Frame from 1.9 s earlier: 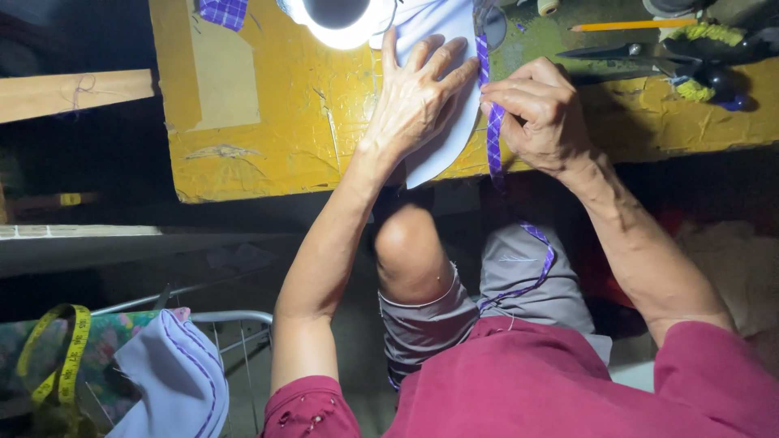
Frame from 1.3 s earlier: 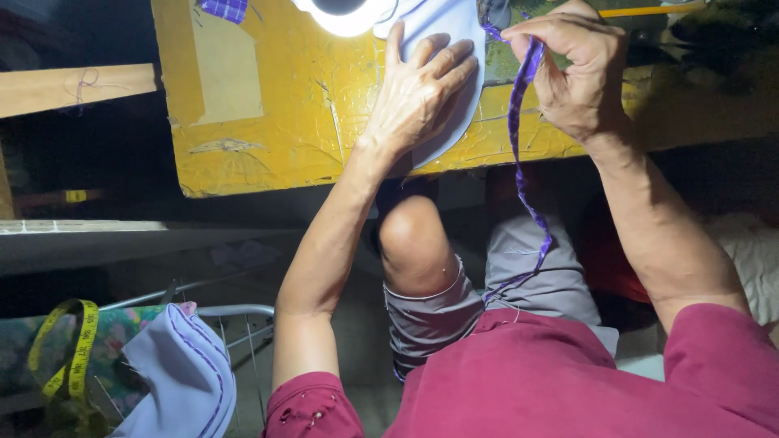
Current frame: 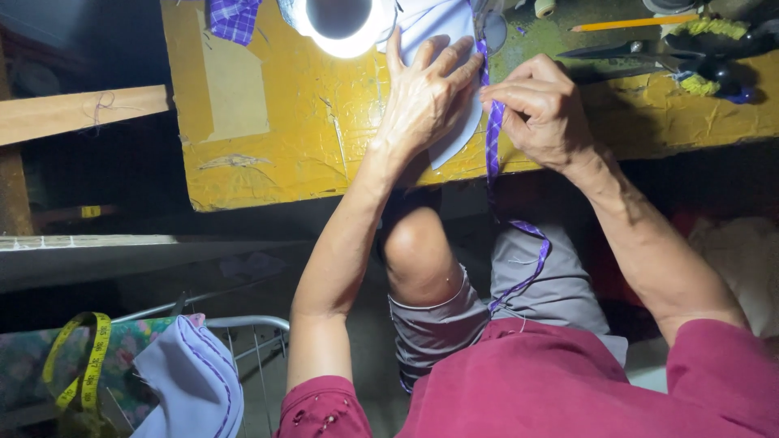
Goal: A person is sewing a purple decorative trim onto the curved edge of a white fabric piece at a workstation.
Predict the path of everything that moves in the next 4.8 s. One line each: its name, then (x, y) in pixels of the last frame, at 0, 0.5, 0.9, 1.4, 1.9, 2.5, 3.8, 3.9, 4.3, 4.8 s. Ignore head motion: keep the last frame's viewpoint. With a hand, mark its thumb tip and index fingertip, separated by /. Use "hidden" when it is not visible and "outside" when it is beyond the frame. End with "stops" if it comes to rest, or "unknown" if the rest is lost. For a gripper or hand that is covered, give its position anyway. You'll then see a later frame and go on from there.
white curved fabric piece: (441, 30) (444, 49) (442, 44) (446, 35) (442, 34) (440, 31) stops
left hand: (473, 82)/(479, 54) (459, 101)/(473, 79) (459, 101)/(474, 77) (466, 94)/(480, 73) (455, 88)/(468, 71) (457, 88)/(469, 68) (457, 87)/(469, 68) (459, 86)/(470, 68) (463, 80)/(470, 61) (453, 83)/(464, 73)
right hand: (484, 99)/(480, 92) (508, 80)/(500, 71) (491, 122)/(488, 117) (504, 108)/(487, 105) (500, 76)/(489, 78) (487, 122)/(483, 116) (495, 122)/(491, 116) (495, 130)/(490, 123) (487, 121)/(488, 112) (535, 53)/(517, 52)

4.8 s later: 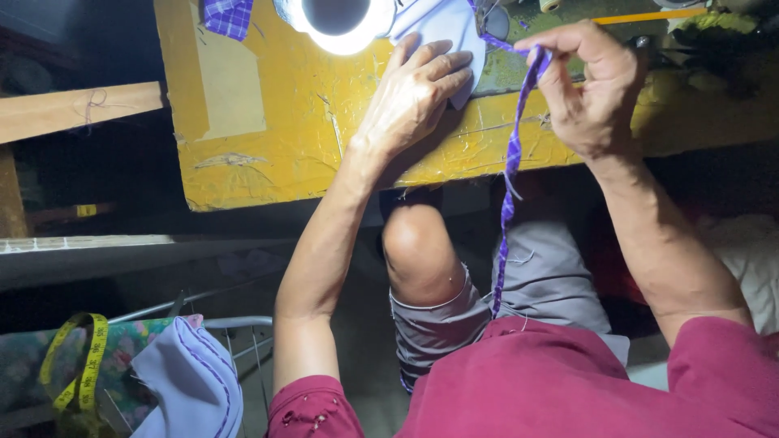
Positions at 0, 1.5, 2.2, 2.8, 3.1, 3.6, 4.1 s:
purple plaid trim strip: (511, 164) (497, 170) (488, 177) (501, 186) (497, 187) (492, 176) (496, 164)
left hand: (455, 81)/(466, 71) (435, 88)/(467, 72) (448, 86)/(473, 62) (449, 79)/(472, 56) (444, 81)/(472, 56) (447, 81)/(472, 57) (453, 69)/(470, 42)
right hand: (541, 51)/(523, 50) (524, 73)/(507, 73) (494, 115)/(491, 106) (511, 65)/(502, 64) (510, 68)/(500, 66) (492, 102)/(491, 93) (495, 70)/(490, 62)

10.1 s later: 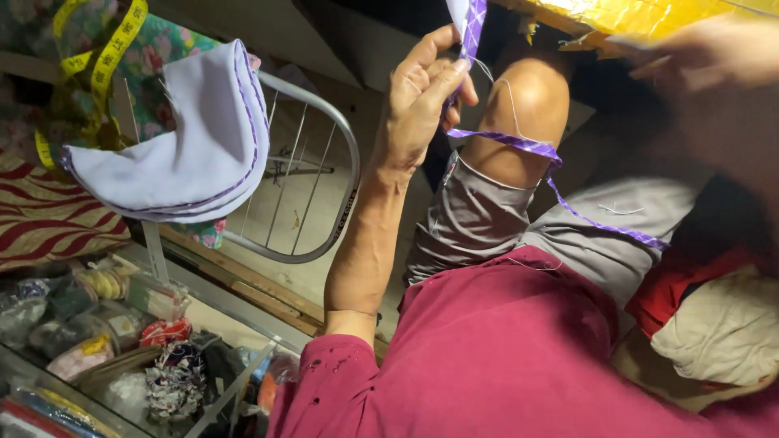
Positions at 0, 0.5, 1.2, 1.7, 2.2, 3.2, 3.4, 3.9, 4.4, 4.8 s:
white curved fabric piece: (459, 15) outside outside outside outside outside outside outside outside outside
purple plaid trim strip: (542, 150) (543, 149) (558, 200) stops
scissors with yellow-wrapped handles: hidden (537, 50) outside outside stops
left hand: (464, 62)/(472, 34) (466, 68)/(481, 29) (502, 55)/outside outside outside outside outside unknown
right hand: (610, 63)/(641, 70) (495, 49)/(519, 59) outside unknown

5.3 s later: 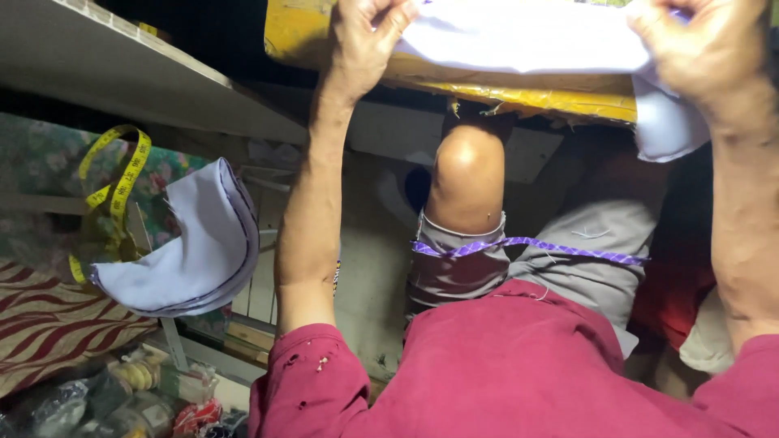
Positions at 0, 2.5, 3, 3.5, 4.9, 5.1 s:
white curved fabric piece: (523, 36) (536, 31) (519, 42) (499, 42) (536, 58) (512, 52)
left hand: (416, 5)/(415, 17) (443, 0)/(432, 17) (446, 13)/outside outside outside/(479, 7) outside

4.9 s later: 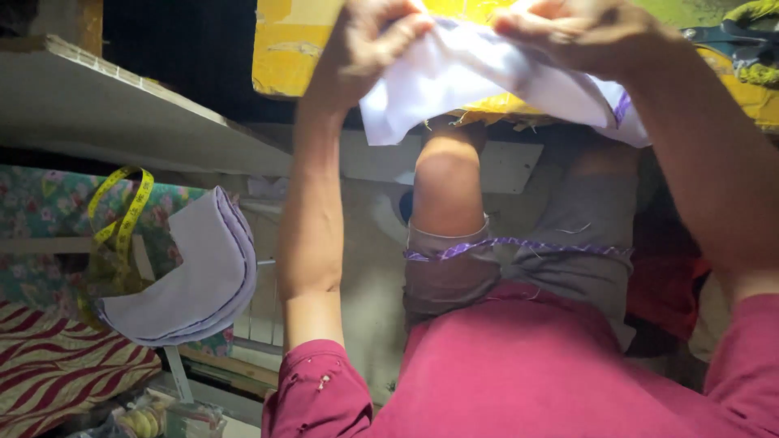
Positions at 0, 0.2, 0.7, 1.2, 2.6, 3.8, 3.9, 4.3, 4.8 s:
white curved fabric piece: (487, 67) (464, 63) (486, 95) (459, 59) (472, 69) (493, 50) (495, 45) (508, 53) (489, 36)
left hand: (428, 19)/(430, 29) (376, 6)/(376, 23) (453, 30)/(445, 18) (395, 0)/(394, 23) (447, 36)/(440, 14) (419, 1)/outside (402, 2)/outside (500, 22)/outside unknown
right hand: (500, 26)/(496, 49) (520, 64)/(524, 81) (481, 17)/(478, 37) (523, 29)/(522, 56) (532, 34)/(534, 26) (584, 37)/(591, 42) (587, 32)/(594, 35) (559, 26)/(558, 27) (567, 61)/(570, 58)

